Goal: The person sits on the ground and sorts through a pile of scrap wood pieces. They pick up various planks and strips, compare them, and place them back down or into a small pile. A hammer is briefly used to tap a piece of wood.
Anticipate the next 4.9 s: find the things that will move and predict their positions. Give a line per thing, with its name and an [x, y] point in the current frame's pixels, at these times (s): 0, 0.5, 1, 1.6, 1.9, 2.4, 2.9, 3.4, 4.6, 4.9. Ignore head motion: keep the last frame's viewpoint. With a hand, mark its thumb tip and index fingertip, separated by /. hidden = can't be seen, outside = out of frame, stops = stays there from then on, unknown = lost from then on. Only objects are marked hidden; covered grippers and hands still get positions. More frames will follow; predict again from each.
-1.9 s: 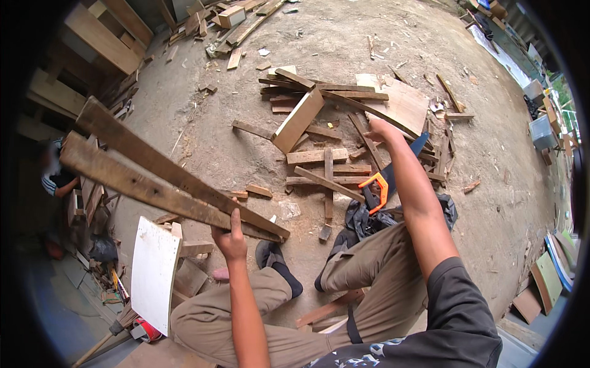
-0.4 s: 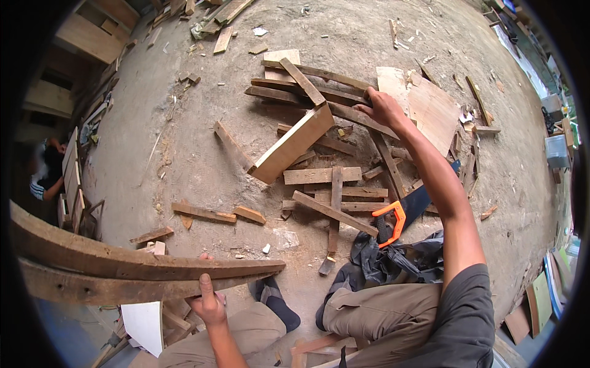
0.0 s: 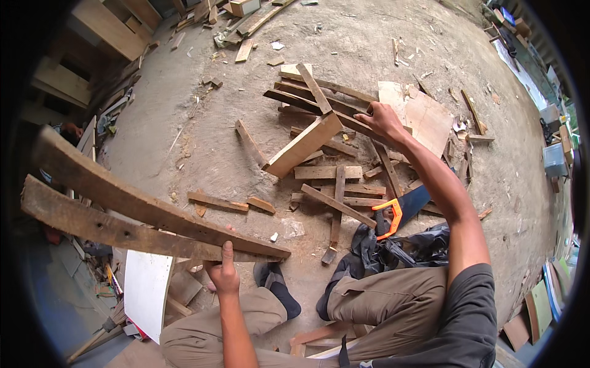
long wooden plank with nail holes: [143, 237] [146, 231] [147, 238] [153, 241] [162, 242] [163, 238] [164, 234] [173, 248] [179, 213] [186, 211]
long dark wooden plank: [157, 213] [157, 209] [158, 215] [166, 222] [172, 225] [178, 221] [181, 216] [190, 232] [192, 194] [198, 191]
short wooden batten: hidden hidden hidden hidden hidden [414, 161] [416, 162] [418, 163] [347, 199] [352, 199]
long thin wooden strip: [346, 120] [355, 122] [372, 127] [375, 134] [380, 141] [406, 126] [403, 147] stops
left hand: [228, 242]/[224, 229] [222, 242]/[220, 230] [218, 241]/[215, 228] [214, 240]/[209, 228] [211, 240]/[209, 227] [220, 240]/[217, 227] [225, 238]/[221, 226] [210, 241]/[209, 228] [233, 230]/[231, 216] [236, 228]/[234, 215]
right hand: [358, 116]/[374, 115] [354, 143]/[359, 133] [388, 145]/[390, 132] [400, 147]/[401, 143] [399, 150]/[400, 146] [430, 132]/[430, 130] [405, 176]/[405, 173] [402, 160]/[403, 155] [347, 206]/[348, 194] [356, 206]/[353, 195]

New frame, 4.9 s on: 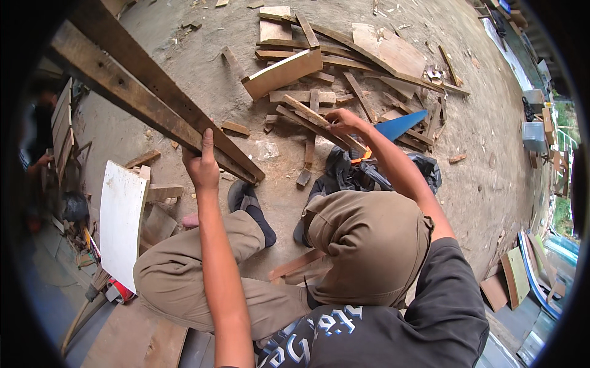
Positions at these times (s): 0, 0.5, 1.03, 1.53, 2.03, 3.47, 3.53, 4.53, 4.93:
long wooden plank with nail holes: [161, 118] [148, 115] [163, 114] [153, 123] [151, 126] [140, 135] [134, 139] [137, 160] [139, 161]
long dark wooden plank: [175, 97] [162, 98] [181, 99] [168, 105] [167, 109] [155, 113] [148, 117] [147, 139] [153, 138]
short wooden batten: [323, 122] [325, 108] [326, 170] [334, 176] [315, 179] [299, 133] [291, 131] [268, 137] [270, 145]
left hand: [209, 130]/[208, 121] [199, 131]/[196, 129] [207, 134]/[202, 129] [202, 138]/[196, 134] [202, 138]/[195, 134] [218, 158]/[210, 147] [211, 161]/[203, 150] [203, 178]/[191, 164] [208, 182]/[197, 168]
right hand: [327, 129]/[324, 120] [342, 125]/[332, 107] [346, 163]/[313, 174] [338, 160]/[311, 166] [307, 186]/[312, 165] [301, 138]/[290, 125] [297, 137]/[282, 125] [271, 146]/[258, 131] [273, 149]/[259, 139]

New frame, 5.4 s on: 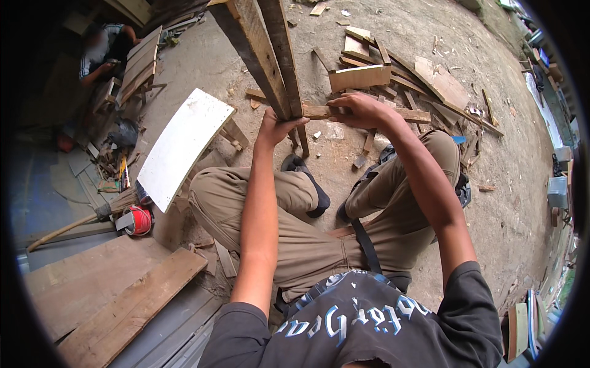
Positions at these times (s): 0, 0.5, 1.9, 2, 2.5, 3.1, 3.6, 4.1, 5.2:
long wooden plank with nail holes: [267, 81] [273, 85] [263, 89] [264, 89] [265, 87] [265, 88] [269, 90] [261, 90] [215, 109]
long dark wooden plank: [289, 74] [293, 77] [284, 80] [284, 80] [286, 79] [286, 80] [288, 82] [282, 82] [236, 86]
short wooden batten: [364, 114] [367, 114] [365, 113] [366, 114] [365, 112] [365, 113] [366, 114] [365, 114] [350, 107]
left hand: [306, 122]/[303, 109] [309, 123]/[306, 107] [306, 123]/[302, 108] [307, 122]/[302, 108] [307, 122]/[302, 109] [307, 122]/[303, 109] [308, 124]/[303, 110] [306, 127]/[302, 110] [284, 131]/[278, 115]
right hand: [334, 117]/[329, 106] [334, 118]/[330, 108] [329, 120]/[327, 110] [328, 119]/[327, 109] [329, 118]/[328, 108] [328, 120]/[328, 111] [329, 123]/[330, 111] [325, 123]/[330, 114] [304, 125]/[307, 116]

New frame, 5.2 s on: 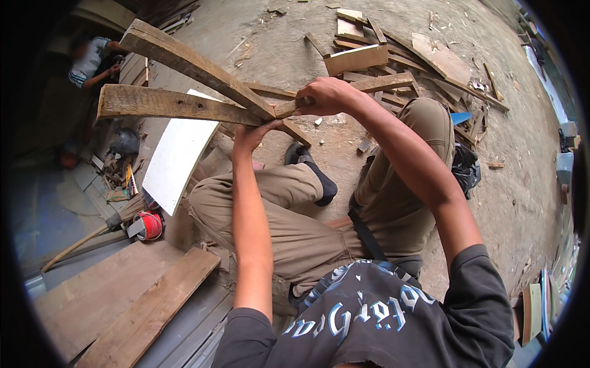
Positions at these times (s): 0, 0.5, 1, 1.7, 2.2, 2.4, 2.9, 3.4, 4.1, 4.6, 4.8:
long wooden plank with nail holes: [207, 109] [209, 109] [211, 110] [225, 102] [256, 89] [268, 86] [278, 88] [236, 83] [228, 86] [245, 79] [242, 69]
long dark wooden plank: [226, 83] [233, 81] [240, 80] [254, 77] [276, 62] [288, 59] [297, 59] [305, 51] [331, 38] [326, 37] [325, 32]
short wooden batten: [346, 91] [352, 96] [356, 98] [359, 100] [364, 106] [363, 107] [365, 108] [369, 99] [375, 91] [382, 97] [383, 97]
left hand: [280, 122]/[272, 107] [288, 122]/[282, 108] [294, 122]/[287, 108] [300, 122]/[293, 106] [296, 110]/[292, 93] [298, 108]/[298, 97] [303, 109]/[304, 101] [274, 97]/[273, 89] [268, 95]/[261, 92] [291, 108]/[281, 104] [284, 93]/[272, 87]
right hand: [300, 114]/[302, 105] [308, 116]/[313, 107] [317, 119]/[318, 105] [315, 118]/[316, 106] [307, 120]/[304, 103] [303, 121]/[299, 99] [304, 118]/[303, 101] [308, 104]/[315, 90] [321, 85]/[325, 74] [324, 88]/[330, 79] [325, 84]/[334, 76]

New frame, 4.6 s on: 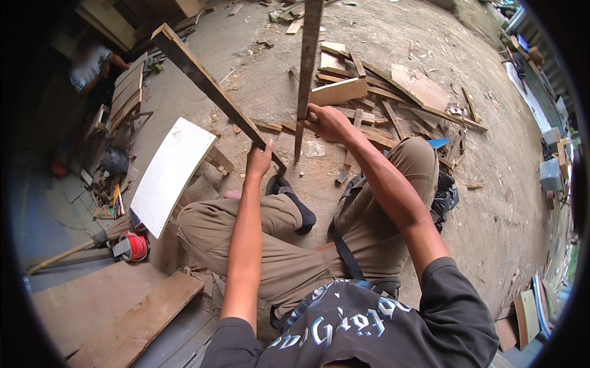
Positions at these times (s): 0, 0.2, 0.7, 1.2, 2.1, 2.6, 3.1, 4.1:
long wooden plank with nail holes: [230, 110] [229, 101] [246, 80] [274, 103] stops
long dark wooden plank: [306, 74] [305, 69] [329, 66] [334, 69] [324, 91] [338, 88] stops
short wooden batten: [355, 131] [356, 130] [365, 133] [405, 128] [403, 153] [352, 135] [325, 116] [316, 117]
left hand: [272, 142]/[263, 138] [265, 127]/[255, 121] [305, 111]/[291, 95] [313, 103]/[309, 116] [312, 118]/[297, 116] [354, 138]/[347, 147] [325, 107]/[327, 122] [316, 121]/[317, 132]
right hand: [301, 124]/[308, 114] [303, 120]/[311, 111] [317, 114]/[321, 103] [382, 103]/[389, 105] [463, 140]/[448, 134] [403, 121]/[389, 123] [371, 159]/[381, 151] [382, 93]/[388, 90]

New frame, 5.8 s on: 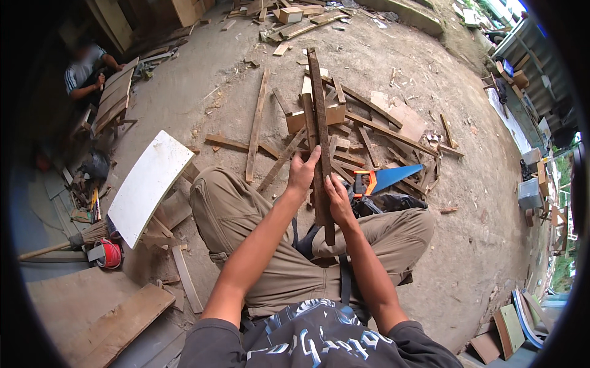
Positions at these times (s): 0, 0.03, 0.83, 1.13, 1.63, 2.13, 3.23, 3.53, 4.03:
short wooden batten: [313, 152] [314, 151] [297, 162] [298, 169] [305, 176] [304, 174] [293, 164] [310, 180] [299, 162]
dark brown wooden strip: [324, 143] [324, 142] [304, 151] [303, 150] [311, 154] [314, 150] [289, 137] [299, 144] [276, 142]
left hand: [318, 148]/[319, 151] [318, 147]/[319, 149] [305, 141]/[307, 148] [302, 147]/[304, 151] [310, 154]/[311, 158] [314, 151]/[312, 156] [307, 144]/[303, 154] [298, 134]/[310, 139] [302, 136]/[298, 144]
right hand: [326, 180]/[319, 173] [326, 181]/[318, 175] [320, 187]/[307, 192] [316, 187]/[303, 194] [316, 186]/[307, 192] [308, 197]/[307, 192] [300, 207]/[311, 190] [316, 209]/[312, 197] [311, 199]/[314, 187]

